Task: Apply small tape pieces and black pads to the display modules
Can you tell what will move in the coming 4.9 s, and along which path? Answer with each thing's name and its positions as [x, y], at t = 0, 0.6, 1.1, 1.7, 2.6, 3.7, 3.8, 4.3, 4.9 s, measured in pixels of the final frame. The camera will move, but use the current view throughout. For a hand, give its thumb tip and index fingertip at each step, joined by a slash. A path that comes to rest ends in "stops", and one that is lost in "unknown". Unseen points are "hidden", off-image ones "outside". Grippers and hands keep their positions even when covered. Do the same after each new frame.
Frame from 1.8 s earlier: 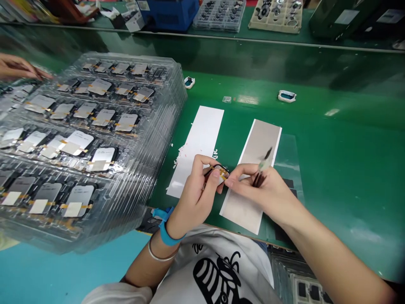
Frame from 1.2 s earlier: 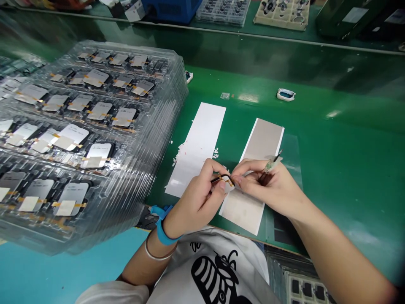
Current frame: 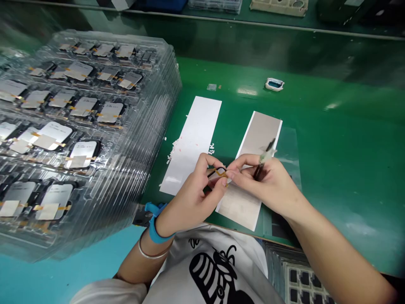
black tweezers with taped grip: [264, 160] [333, 215] [337, 212] [349, 232] [345, 227] [371, 176] [368, 178] [365, 176] outside
small display module with orange flex cable: [219, 176] hidden hidden [258, 200] [258, 199] [286, 202] [284, 201] [281, 201] [278, 200]
left hand: [226, 176]/[223, 172] [237, 229]/[251, 231] [245, 227]/[260, 230] [260, 195]/[261, 197] [258, 191]/[261, 195] [289, 206]/[291, 207] [288, 204]/[291, 205] [283, 203]/[287, 201] [285, 201]/[301, 184]
right hand: [229, 168]/[231, 176] [281, 201]/[285, 201] [296, 202]/[305, 205] [296, 209]/[319, 217] [291, 208]/[315, 215] [324, 172]/[333, 172] [321, 172]/[330, 171] [320, 173]/[330, 173] [357, 224]/outside

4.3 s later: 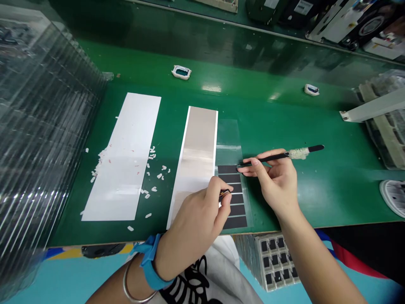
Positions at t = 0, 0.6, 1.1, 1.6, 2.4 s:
black tweezers with taped grip: [281, 156] [331, 236] [305, 246] [303, 247] [300, 240]
small display module with orange flex cable: [225, 194] [216, 195] [212, 192] stops
left hand: [226, 196]/[230, 193] [222, 195]/[234, 175] [215, 200]/[224, 161] stops
right hand: [251, 160]/[261, 158] [262, 208]/[293, 214] [240, 211]/[271, 224] [241, 209]/[267, 224] [241, 207]/[262, 214]

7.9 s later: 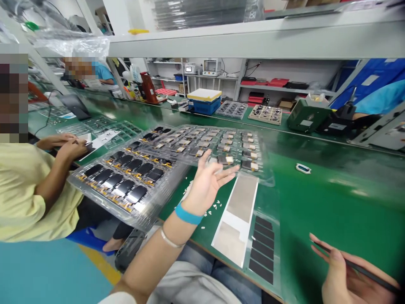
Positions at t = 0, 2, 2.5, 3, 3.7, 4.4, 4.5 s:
black tweezers with taped grip: [359, 269] hidden hidden hidden [229, 220] [228, 197] [233, 192]
clear plastic tray of silver-backed modules: [218, 150] [225, 139] stops
small display module with orange flex cable: [136, 194] [136, 194] [137, 193] [200, 200] [211, 198] [210, 201] [209, 201]
left hand: [222, 166]/[211, 149] [248, 161]/[254, 156] [140, 194]/[137, 194] [199, 205]/[209, 199] [217, 200]/[216, 202] [212, 196]/[211, 200] [211, 195]/[209, 199]

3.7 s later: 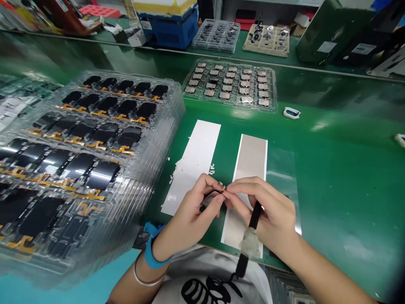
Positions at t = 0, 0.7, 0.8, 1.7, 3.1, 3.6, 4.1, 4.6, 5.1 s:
black tweezers with taped grip: [251, 232] [236, 180] [243, 173] [250, 198] [330, 252] [330, 253] [393, 244] [359, 204] [362, 206]
small display module with orange flex cable: [214, 195] [210, 196] [210, 196] [210, 195] [246, 215] [250, 217] [252, 220] [280, 226] [272, 225]
left hand: [222, 193]/[221, 195] [214, 190]/[212, 193] [212, 189]/[209, 192] [215, 192]/[212, 193] [241, 205]/[244, 210] [247, 207]/[251, 212] [263, 220]/[254, 221] [283, 228]/[284, 230] [276, 223]/[280, 224]
right hand: [230, 194]/[228, 193] [224, 180]/[220, 183] [220, 180]/[217, 185] [219, 194]/[218, 201] [293, 232]/[311, 241] [291, 229]/[306, 237] [334, 213]/[348, 221] [318, 197]/[323, 199] [327, 197]/[332, 199]

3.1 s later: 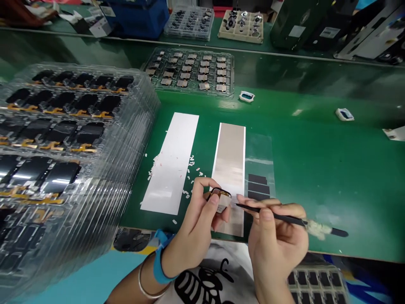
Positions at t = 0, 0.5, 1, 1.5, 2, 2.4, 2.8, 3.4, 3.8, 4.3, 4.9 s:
black tweezers with taped grip: [291, 220] [292, 220] [344, 204] [321, 175] [324, 176] [353, 232] [330, 234] [322, 231] [321, 235] [318, 230] [315, 230]
small display module with orange flex cable: [220, 198] [223, 200] [228, 203] [256, 205] [249, 206] [241, 199] [236, 193] [235, 189] stops
left hand: [215, 190]/[220, 194] [221, 191]/[227, 196] [238, 202]/[231, 203] [259, 207]/[260, 208] [253, 203]/[256, 204] [248, 198]/[260, 183] [234, 194]/[251, 171] [239, 197]/[248, 168] [236, 194]/[247, 168] stops
right hand: [263, 207]/[276, 213] [261, 205]/[273, 210] [299, 186]/[311, 191] [288, 174]/[294, 175] [295, 172]/[301, 174] [295, 210]/[324, 216] [277, 209]/[298, 215] [266, 206]/[289, 212] [266, 207]/[289, 213] [266, 204]/[287, 211] [263, 205]/[283, 212]

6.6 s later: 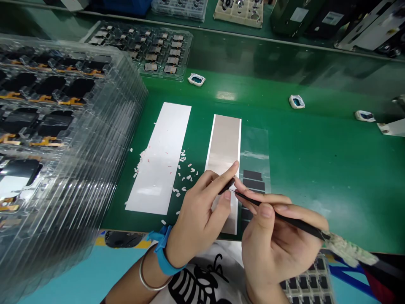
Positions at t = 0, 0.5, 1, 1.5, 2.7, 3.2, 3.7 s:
black tweezers with taped grip: [313, 231] [312, 229] [312, 234] [311, 233] hidden hidden [294, 232]
small display module with orange flex cable: [227, 186] [226, 185] [226, 186] [226, 186] outside outside outside
small display module with orange flex cable: hidden hidden hidden hidden hidden outside [177, 236]
left hand: [226, 192]/[238, 161] [225, 190]/[238, 161] [224, 189]/[238, 161] [224, 189]/[238, 161] outside outside [146, 240]/[174, 230]

